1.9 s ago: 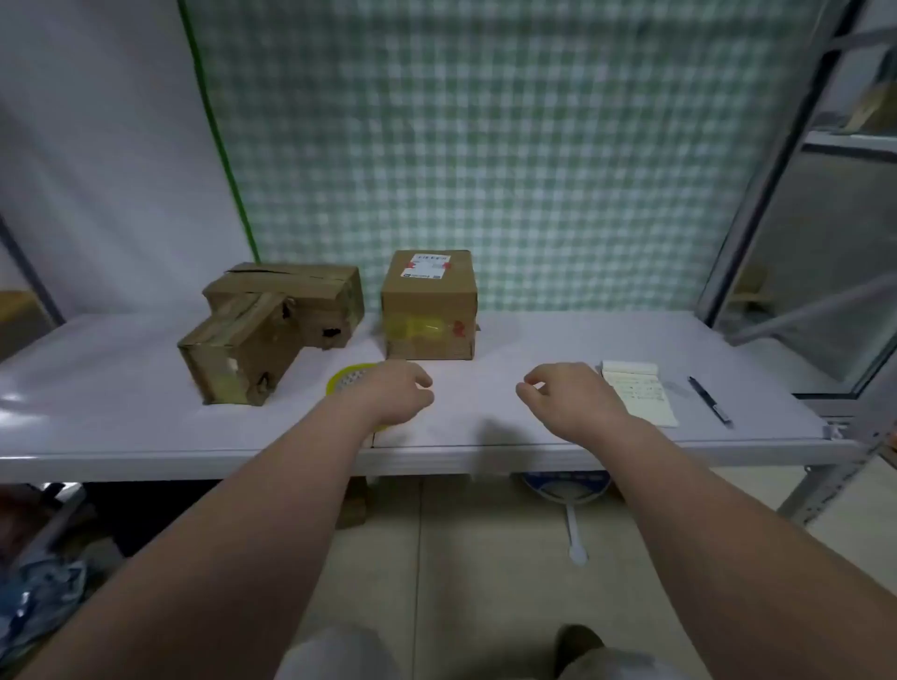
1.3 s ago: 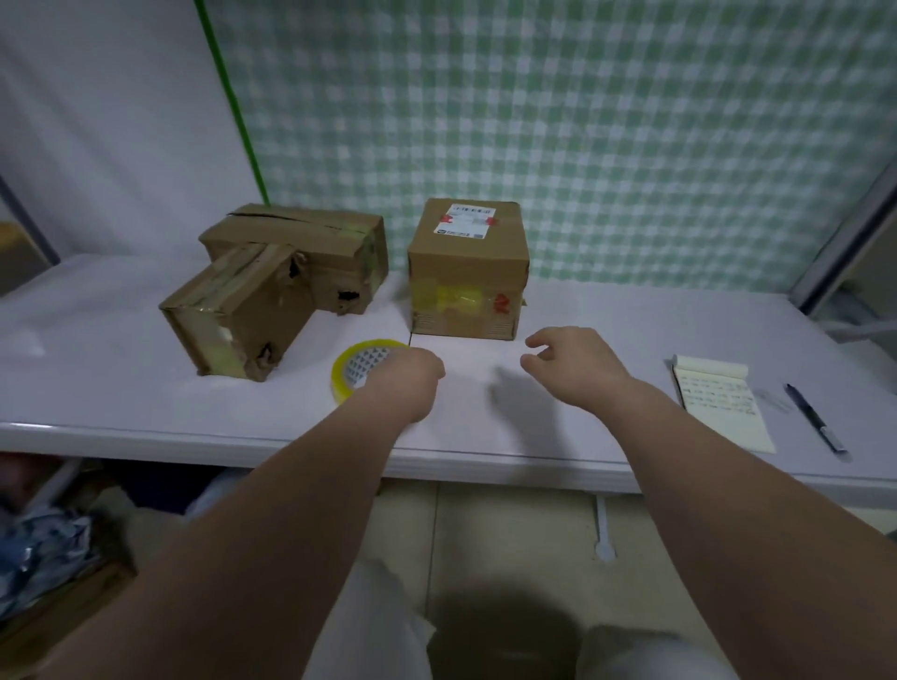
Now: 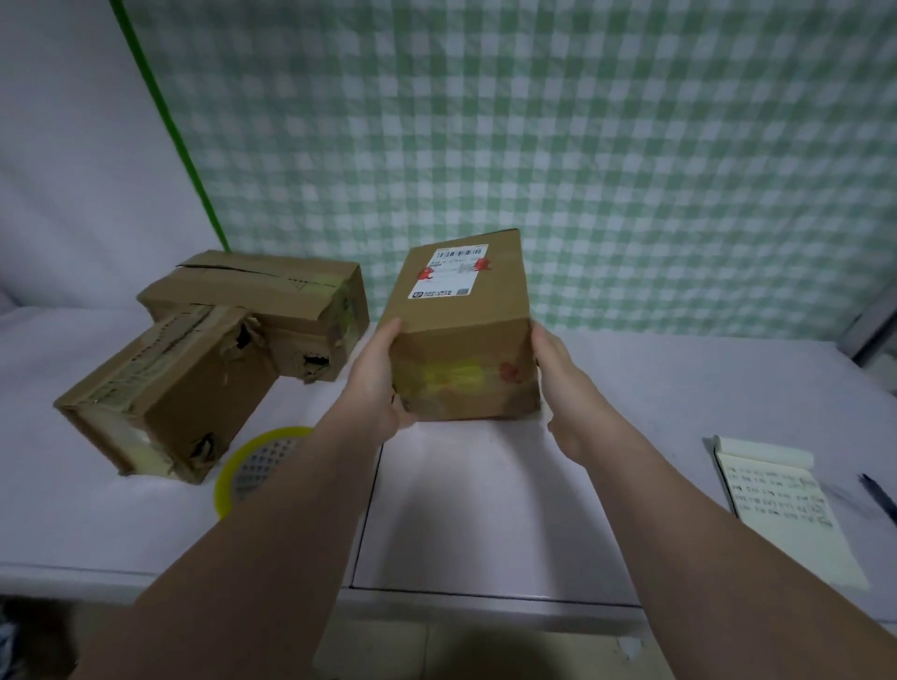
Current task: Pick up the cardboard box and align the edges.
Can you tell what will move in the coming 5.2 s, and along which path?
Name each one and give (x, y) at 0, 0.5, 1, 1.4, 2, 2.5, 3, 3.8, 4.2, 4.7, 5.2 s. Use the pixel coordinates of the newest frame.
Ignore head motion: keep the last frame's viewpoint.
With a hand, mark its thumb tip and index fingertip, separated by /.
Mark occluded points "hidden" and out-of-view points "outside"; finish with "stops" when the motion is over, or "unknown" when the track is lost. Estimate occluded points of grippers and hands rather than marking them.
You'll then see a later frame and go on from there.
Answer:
cardboard box with red marks: (460, 328) (517, 369) (507, 475) (494, 449) (474, 429) (507, 468) (496, 498) (528, 524) (487, 533) (482, 531) (477, 528)
left hand: (405, 320)/(407, 336) (399, 440)/(413, 392) (441, 474)/(444, 425) (464, 480)/(399, 378) (439, 487)/(383, 384) (404, 473)/(441, 473) (419, 576)/(419, 463) (415, 586)/(425, 441) (374, 567)/(395, 580) (386, 579)/(423, 585) (377, 588)/(377, 583)
right hand: (538, 320)/(524, 319) (575, 396)/(638, 320) (549, 551)/(612, 427) (522, 536)/(566, 419) (597, 472)/(639, 404) (654, 494)/(653, 428) (565, 582)/(623, 520) (626, 569)/(672, 482) (599, 597)/(586, 594) (446, 610)/(440, 565) (420, 625)/(415, 613)

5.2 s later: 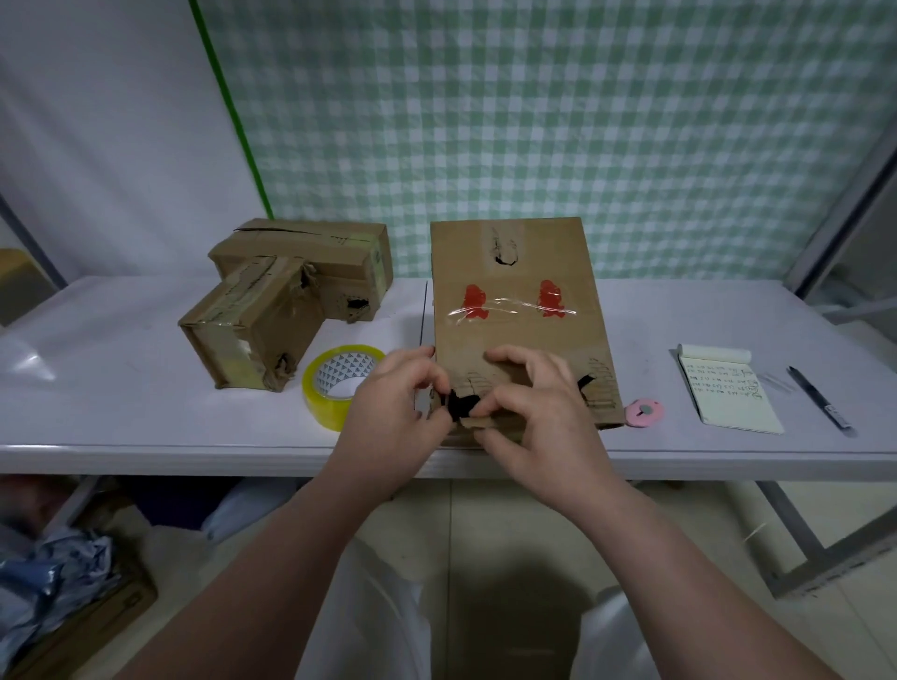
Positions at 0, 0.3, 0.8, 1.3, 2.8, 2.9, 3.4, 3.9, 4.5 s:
cardboard box with red marks: (519, 327) (519, 326) (514, 329) (510, 331) (500, 334) (502, 334) (504, 335) (503, 342) (504, 368)
left hand: (446, 409)/(450, 395) (468, 404)/(460, 363) (465, 379)/(468, 379) (450, 392)/(460, 381) (465, 372)/(463, 342) (465, 373)/(463, 343) (463, 374)/(456, 330) (462, 377)/(460, 327) (463, 427)/(473, 399)
right hand: (475, 429)/(472, 418) (480, 435)/(480, 424) (479, 401)/(479, 401) (476, 392)/(481, 395) (476, 383)/(480, 342) (477, 383)/(483, 341) (481, 394)/(489, 344) (512, 382)/(555, 323) (507, 416)/(554, 363)

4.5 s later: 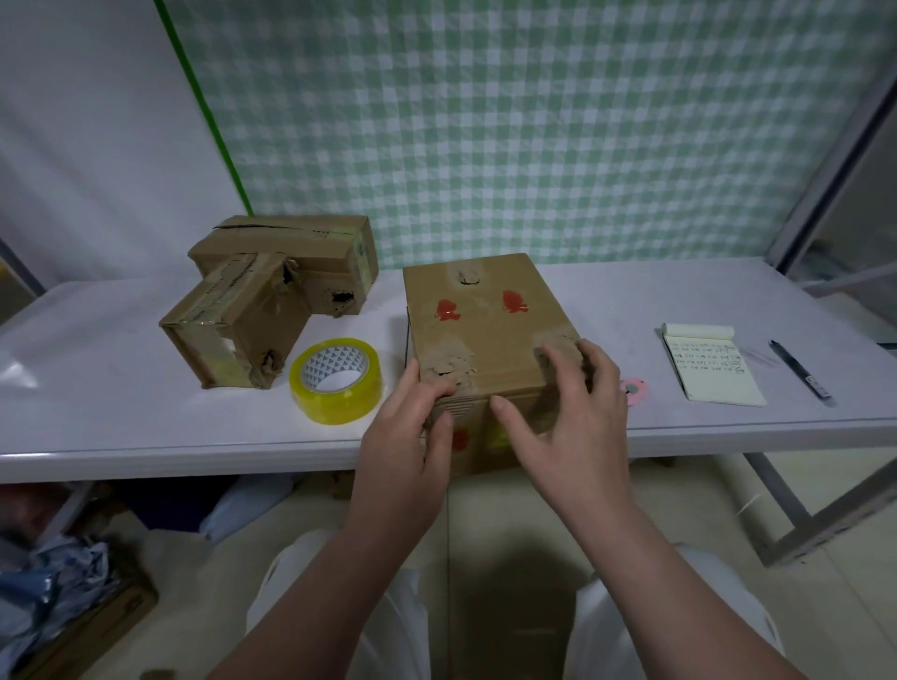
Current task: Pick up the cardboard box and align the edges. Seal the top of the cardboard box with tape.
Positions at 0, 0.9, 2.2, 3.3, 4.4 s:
yellow packing tape roll: (335, 380) (335, 380) (335, 380) (329, 384) (396, 469)
left hand: (448, 413)/(458, 386) (458, 414)/(451, 365) (418, 387)/(420, 366) (350, 390)/(344, 372) (381, 412)/(378, 395)
right hand: (492, 400)/(537, 346) (462, 414)/(483, 353) (433, 424)/(441, 358) (436, 433)/(429, 364) (399, 428)/(413, 445)

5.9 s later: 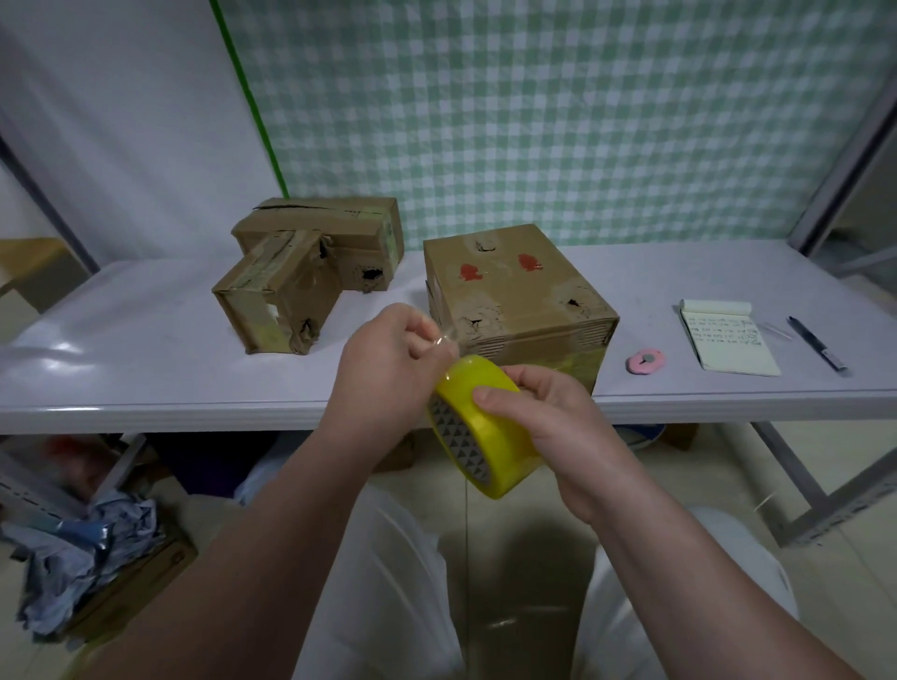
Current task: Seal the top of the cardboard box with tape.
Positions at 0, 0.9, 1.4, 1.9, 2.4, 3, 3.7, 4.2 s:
yellow packing tape roll: (485, 425) (511, 439) (525, 396) (521, 392) (520, 399) (517, 396) (519, 401) (513, 394)
left hand: (452, 337)/(440, 336) (500, 306)/(493, 319) (477, 242)/(467, 258) (482, 270)/(468, 279) (482, 280)/(469, 290) (479, 283)/(462, 269) (466, 339)/(508, 314) (474, 301)/(495, 280)
right hand: (469, 391)/(468, 380) (476, 365)/(489, 405) (526, 341)/(536, 363) (503, 308)/(522, 371) (499, 319)/(513, 376) (497, 327)/(515, 383) (501, 335)/(525, 390) (494, 331)/(514, 376)

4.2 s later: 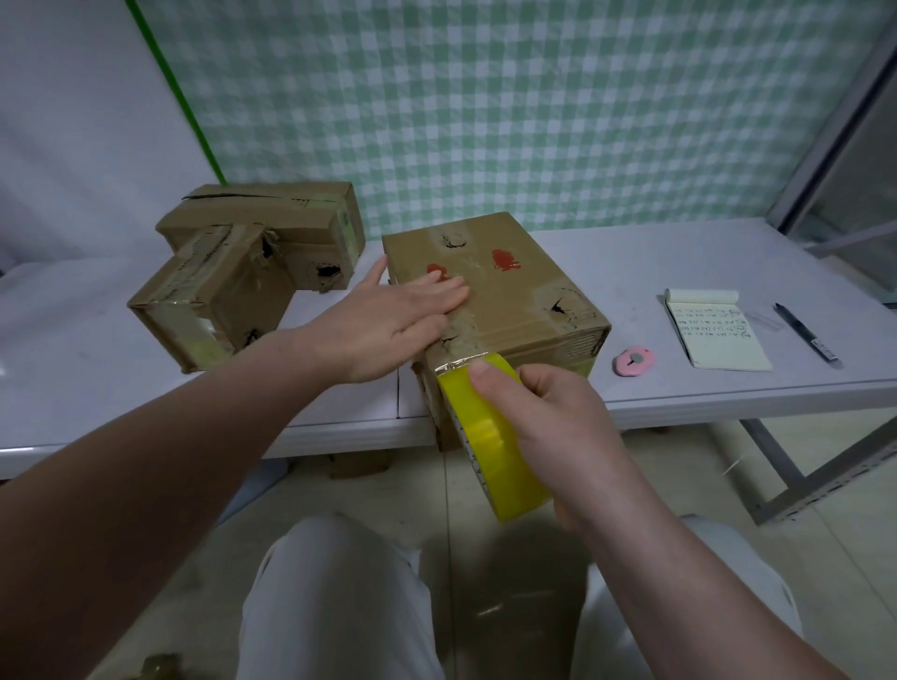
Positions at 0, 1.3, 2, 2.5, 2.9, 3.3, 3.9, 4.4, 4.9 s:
yellow packing tape roll: (495, 436) (502, 491) (492, 484) (487, 477) (482, 473) (473, 458) stops
left hand: (443, 313)/(468, 284) (516, 340)/(523, 292) (480, 350)/(472, 321) (477, 370)/(466, 324) (468, 379)/(463, 322) (465, 372)/(464, 317) (445, 346)/(465, 313) (462, 346)/(472, 318) (473, 351)/(473, 305)
right hand: (468, 362)/(494, 411) (479, 422)/(464, 451) (473, 418)/(459, 452) (470, 408)/(456, 449) (468, 411)/(466, 450) (452, 357)/(491, 320) (618, 293)/(616, 278) (627, 374)/(616, 360) (618, 382)/(604, 378)

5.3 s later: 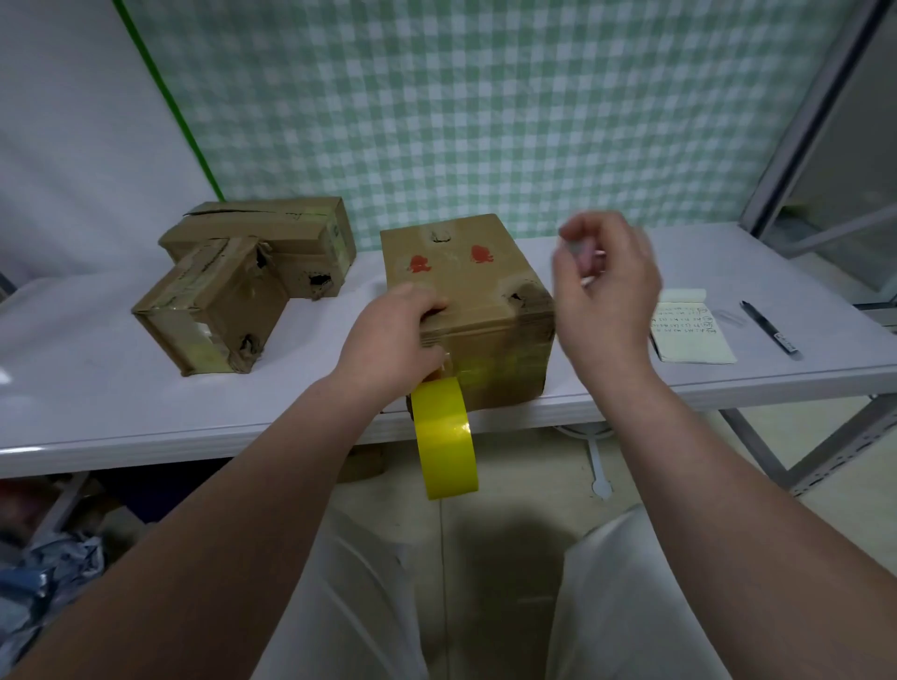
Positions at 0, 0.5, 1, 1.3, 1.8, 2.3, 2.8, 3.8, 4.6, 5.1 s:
yellow packing tape roll: (444, 436) (444, 436) (449, 436) (443, 435) (438, 438) (435, 439) (418, 447) (410, 454) (434, 241) (429, 246)
small pink box cutter: (586, 255) (449, 296) (446, 299) (445, 318) (431, 348) (430, 347) (482, 340) (452, 371) (489, 251) (489, 259)
left hand: (439, 346)/(445, 297) (433, 348)/(392, 314) (441, 385)/(433, 372) (437, 382)/(434, 371) (434, 384)/(440, 371) (433, 386)/(442, 374) (430, 395)/(431, 381) (448, 407)/(447, 380) (464, 257)/(456, 235) (443, 346)/(414, 310)
right hand: (570, 242)/(560, 230) (428, 293)/(439, 280) (432, 291)/(429, 281) (430, 326)/(427, 309) (419, 355)/(413, 346) (417, 351)/(419, 344) (468, 335)/(471, 336) (435, 370)/(431, 368) (466, 283)/(474, 301) (465, 298)/(472, 309)

